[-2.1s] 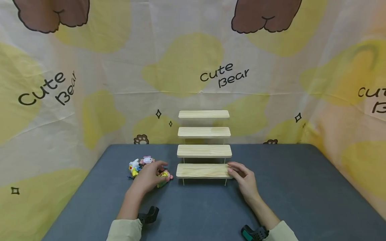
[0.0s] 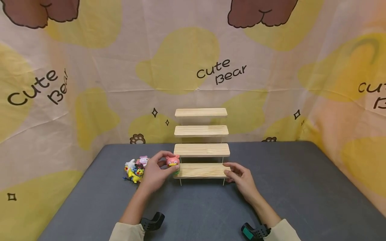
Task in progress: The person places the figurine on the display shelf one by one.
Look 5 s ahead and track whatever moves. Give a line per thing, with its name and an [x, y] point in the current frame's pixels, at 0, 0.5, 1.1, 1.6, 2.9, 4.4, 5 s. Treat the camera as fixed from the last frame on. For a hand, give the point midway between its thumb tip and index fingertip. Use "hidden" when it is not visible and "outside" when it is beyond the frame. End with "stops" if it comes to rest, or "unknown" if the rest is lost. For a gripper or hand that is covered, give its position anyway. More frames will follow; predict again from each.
pink and green figurine: [173, 163] [188, 159] [204, 155] [209, 160] [211, 162] stops
left hand: [174, 162] [189, 158] [206, 154] [212, 159] [214, 162] [206, 156] [186, 153]

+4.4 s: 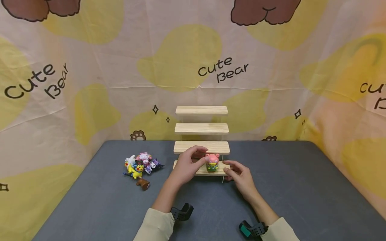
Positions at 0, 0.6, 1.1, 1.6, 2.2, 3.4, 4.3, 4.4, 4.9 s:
purple and black figurine: [152, 166] [152, 166] [152, 166] [152, 166] [152, 166] [163, 165] [166, 160] [165, 158] [170, 153]
left hand: [207, 154] [186, 150] [174, 149] [161, 150] [158, 159] [160, 161] [164, 158] [164, 156] [169, 151]

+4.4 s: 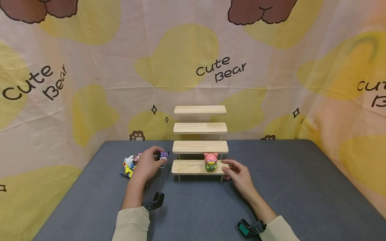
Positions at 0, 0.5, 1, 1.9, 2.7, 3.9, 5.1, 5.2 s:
purple and black figurine: [163, 157] [167, 153] [175, 150] [185, 156] [189, 159] [194, 161] stops
left hand: [162, 156] [167, 151] [175, 151] [185, 157] [189, 160] [193, 163] [176, 155] [171, 154]

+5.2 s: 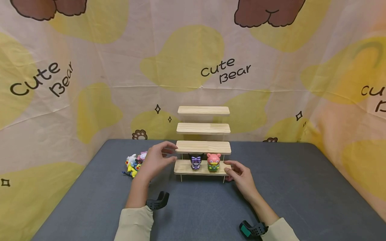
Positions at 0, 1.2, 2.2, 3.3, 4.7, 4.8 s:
pink and white figurine: [142, 157] [146, 157] [153, 162] [161, 165] [163, 172] [163, 172]
left hand: [174, 154] [146, 153] [153, 157] [162, 163] [164, 169] [165, 169]

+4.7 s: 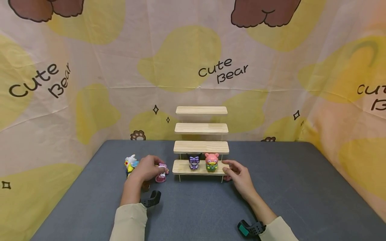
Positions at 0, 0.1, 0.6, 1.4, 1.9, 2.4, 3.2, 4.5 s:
pink and white figurine: [162, 172] [162, 172] [162, 167] [162, 152] [167, 145] [187, 140] [206, 140] [211, 143]
left hand: [163, 169] [163, 169] [163, 162] [162, 149] [167, 141] [188, 138] [207, 137] [214, 145]

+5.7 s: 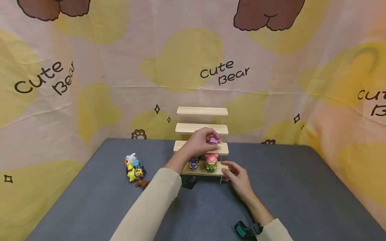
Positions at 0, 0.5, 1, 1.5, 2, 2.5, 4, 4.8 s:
left hand: [217, 144] [209, 139] [189, 142] [165, 152] [145, 159] [133, 163] [138, 174] [138, 173]

